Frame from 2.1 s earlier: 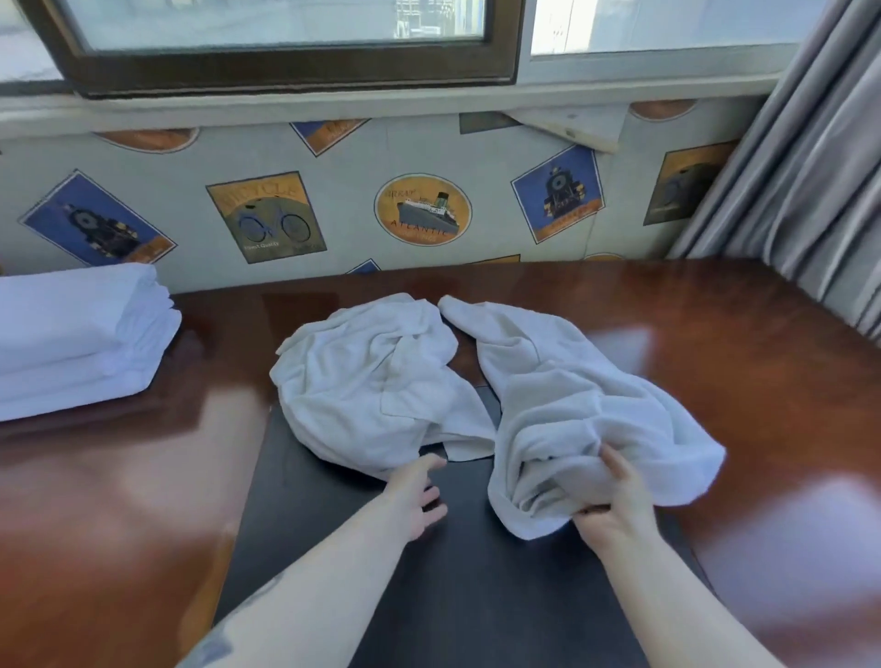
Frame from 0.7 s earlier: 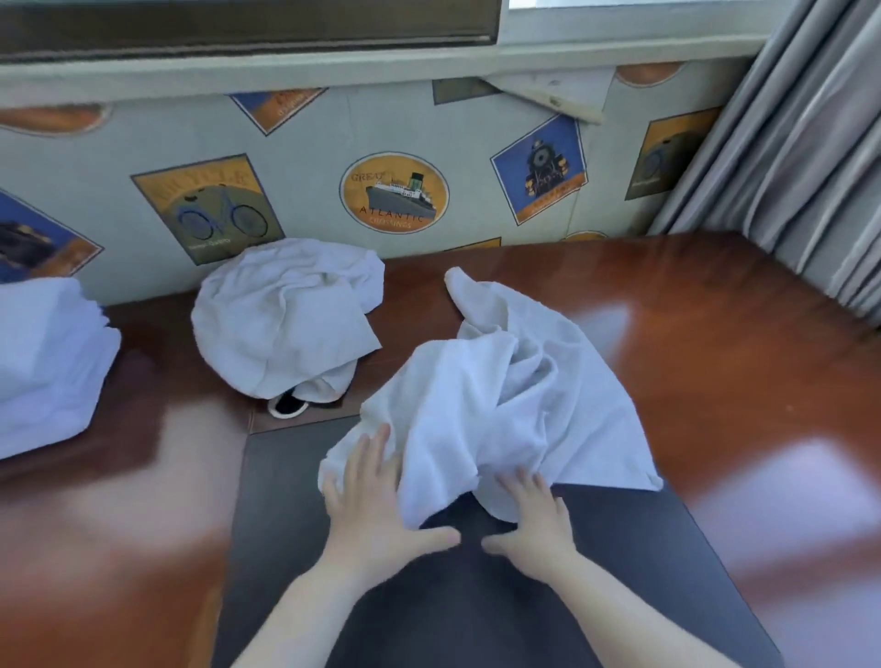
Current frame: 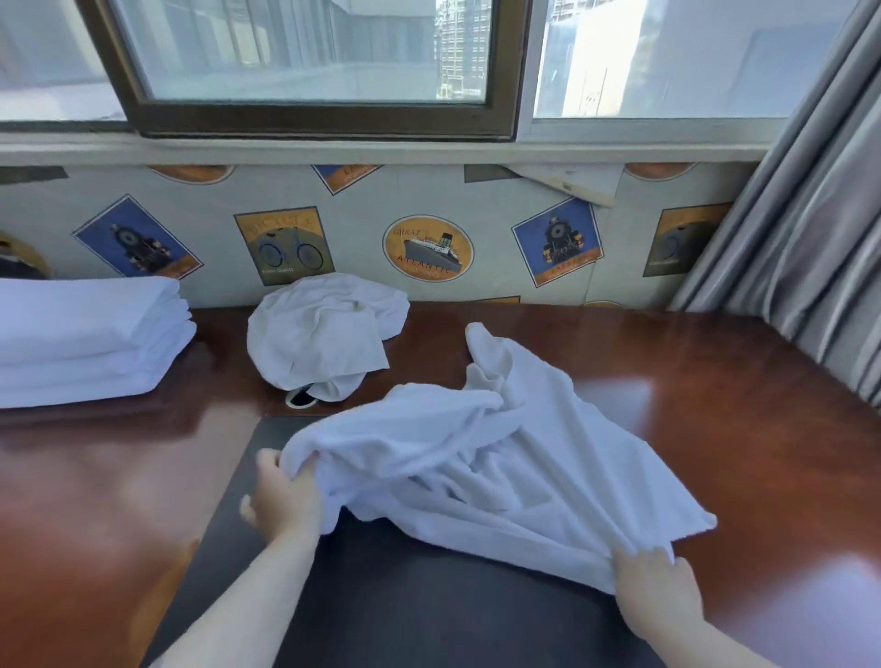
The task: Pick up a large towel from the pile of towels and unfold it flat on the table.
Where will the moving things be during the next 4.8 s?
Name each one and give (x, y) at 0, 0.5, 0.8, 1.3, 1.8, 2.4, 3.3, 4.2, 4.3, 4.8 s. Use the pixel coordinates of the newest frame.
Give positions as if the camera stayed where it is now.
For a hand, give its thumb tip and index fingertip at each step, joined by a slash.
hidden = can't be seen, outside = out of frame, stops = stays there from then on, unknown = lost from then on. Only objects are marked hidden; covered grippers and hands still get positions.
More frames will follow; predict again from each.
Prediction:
large white towel: (502, 461) (486, 470) (482, 474) (481, 471) (473, 480) (471, 480) (478, 493) (369, 457) (377, 441) (398, 483)
left hand: (294, 458)/(294, 471) (372, 507)/(311, 469) (407, 525)/(414, 493) (401, 525)/(414, 499) (398, 499)/(399, 501) (403, 500)/(396, 503) (357, 474)/(344, 478) (211, 367)/(215, 371) (192, 362)/(197, 365) (258, 495)/(256, 444)
right hand: (618, 582)/(609, 561) (470, 602)/(458, 530) (488, 612)/(457, 542) (464, 551)/(456, 527) (466, 559)/(462, 528) (409, 558)/(440, 522) (494, 553)/(496, 556) (337, 363)/(357, 360) (296, 346)/(316, 326) (305, 493)/(291, 481)

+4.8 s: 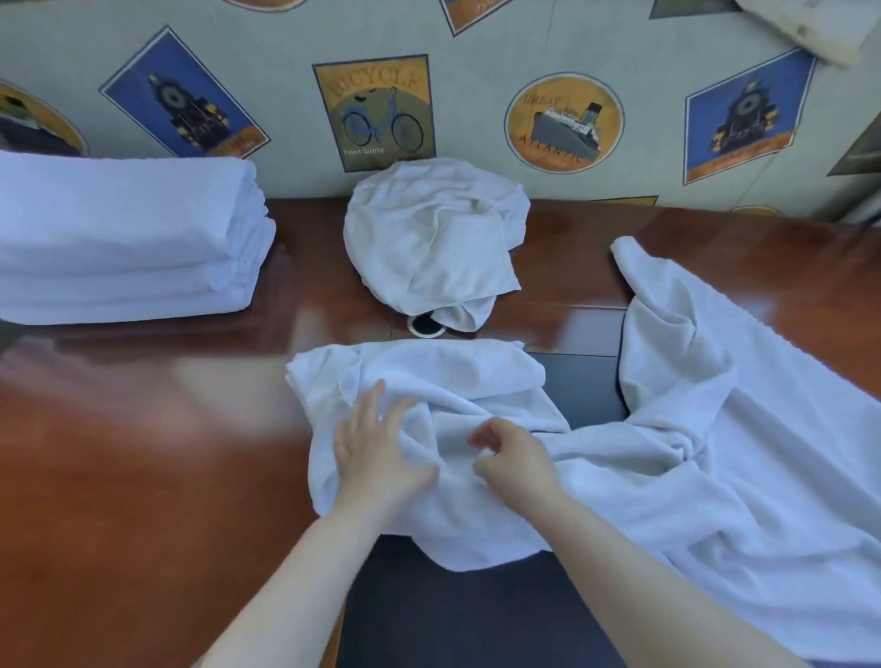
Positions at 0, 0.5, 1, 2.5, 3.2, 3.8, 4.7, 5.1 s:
large white towel: (619, 461) (650, 463) (685, 453) (614, 455) (627, 451) (628, 449) (610, 451) (545, 464)
left hand: (434, 458)/(418, 394) (434, 460)/(434, 466) (517, 571)/(512, 528) (400, 494)/(376, 493) (386, 492)/(392, 491) (379, 494)/(384, 492) (323, 421)/(316, 436) (173, 492)/(176, 486)
right hand: (488, 457)/(466, 441) (693, 431)/(684, 404) (544, 611)/(519, 533) (392, 527)/(378, 514) (398, 556)/(378, 508) (397, 549)/(377, 510) (374, 525)/(378, 478) (269, 660)/(244, 556)

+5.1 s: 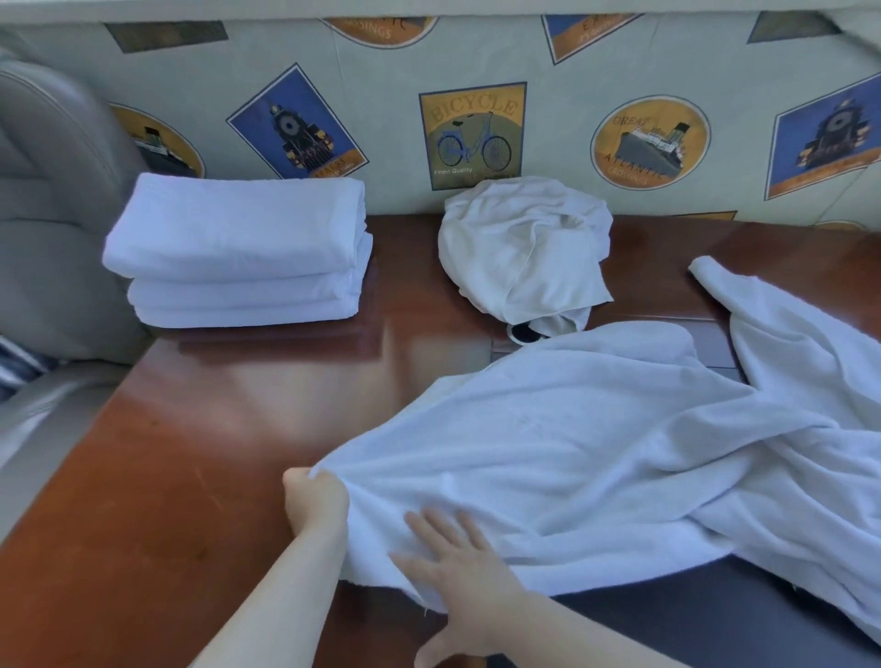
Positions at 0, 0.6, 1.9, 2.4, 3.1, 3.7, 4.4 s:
large white towel: (674, 468) (652, 488) (612, 487) (590, 472) (594, 448) (638, 456) (708, 487)
left hand: (314, 482)/(316, 477) (464, 452)/(487, 430) (408, 391)/(411, 363) (469, 383)/(461, 400) (550, 508)/(554, 463) (673, 506)/(665, 465) (833, 640)/(787, 562)
right hand: (421, 644)/(387, 545) (425, 629)/(426, 635) (456, 453)/(458, 435) (451, 413)/(461, 401) (587, 534)/(579, 497) outside outside

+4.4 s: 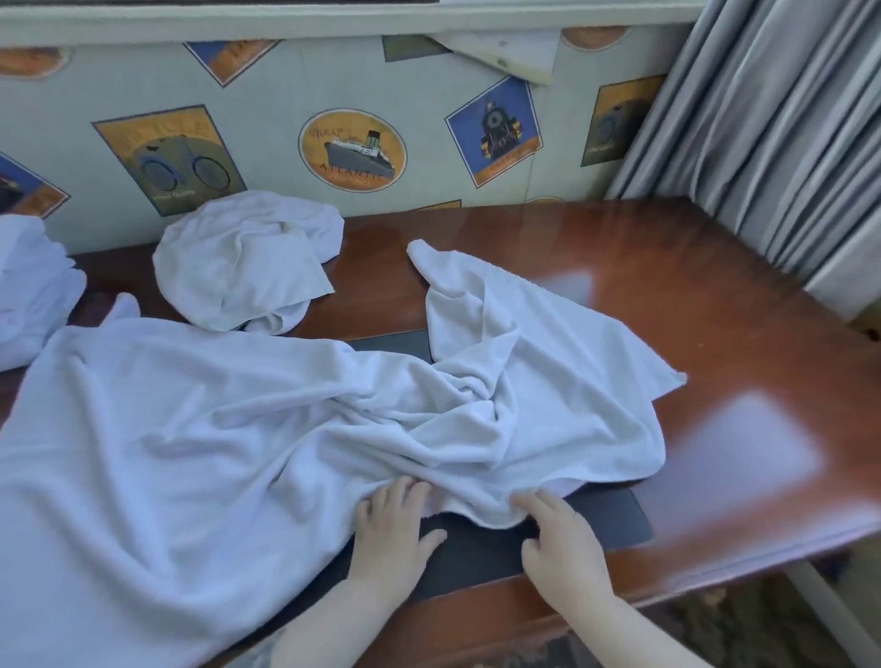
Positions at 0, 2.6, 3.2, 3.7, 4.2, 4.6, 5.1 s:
large white towel: (351, 434) hidden (482, 438) (467, 448) (419, 459) (406, 432) (435, 415)

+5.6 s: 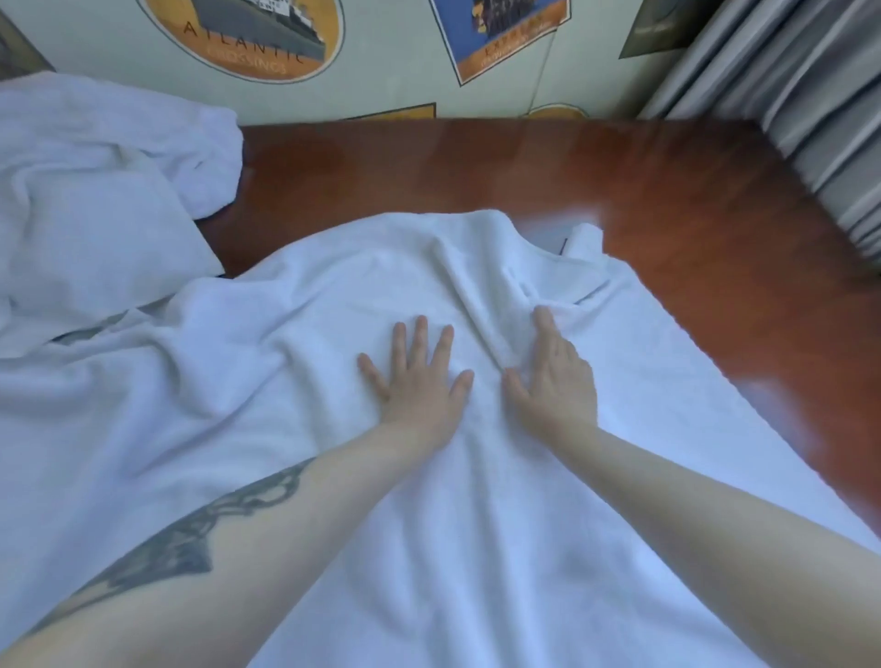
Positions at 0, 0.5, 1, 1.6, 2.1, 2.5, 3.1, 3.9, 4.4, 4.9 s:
large white towel: (413, 468) (481, 452) (535, 396) (537, 396) (558, 442) (532, 485) (387, 515) (222, 560) (167, 610) outside
left hand: (463, 369)/(444, 323) (556, 278)/(564, 254) (593, 259)/(583, 223) (645, 399)/(625, 343) (676, 455)/(664, 400) (695, 521)/(681, 460) (390, 626)/(354, 563) outside/(45, 620) outside outside
right hand: (509, 368)/(536, 306) (629, 332)/(652, 296) (625, 322)/(646, 281) (708, 441)/(735, 404) (865, 537)/outside (735, 533)/(746, 477) (418, 615)/(405, 545) outside/(133, 602) outside outside

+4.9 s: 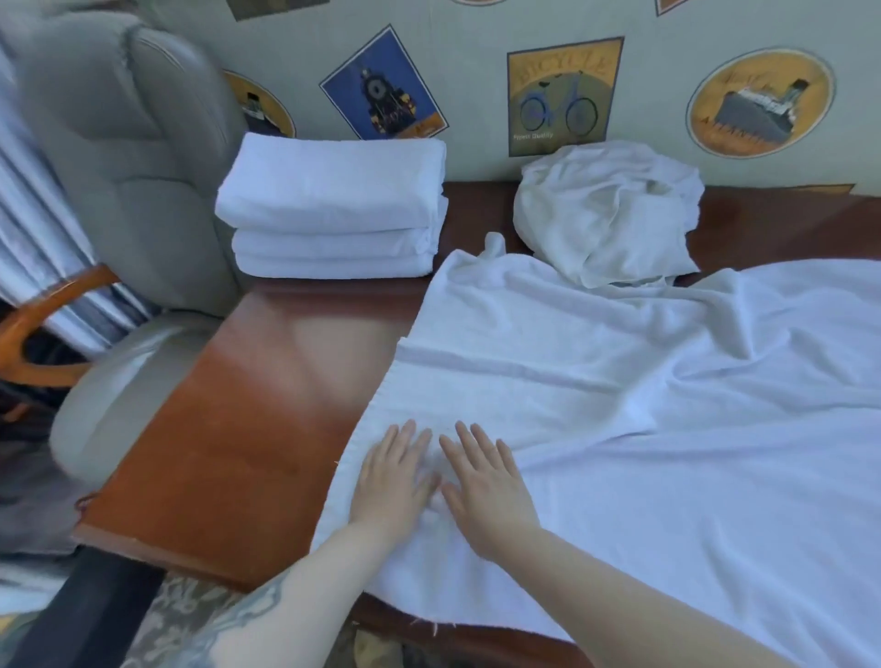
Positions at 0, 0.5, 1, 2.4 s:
large white towel: (661, 441) (596, 463) (606, 465) (590, 445)
left hand: (432, 467)/(425, 421) (356, 450)/(345, 413) (355, 411)/(372, 399) (315, 250)/(319, 249)
right hand: (445, 473)/(445, 422) (324, 548)/(337, 515) (373, 460)/(378, 471) (311, 442)/(325, 444)

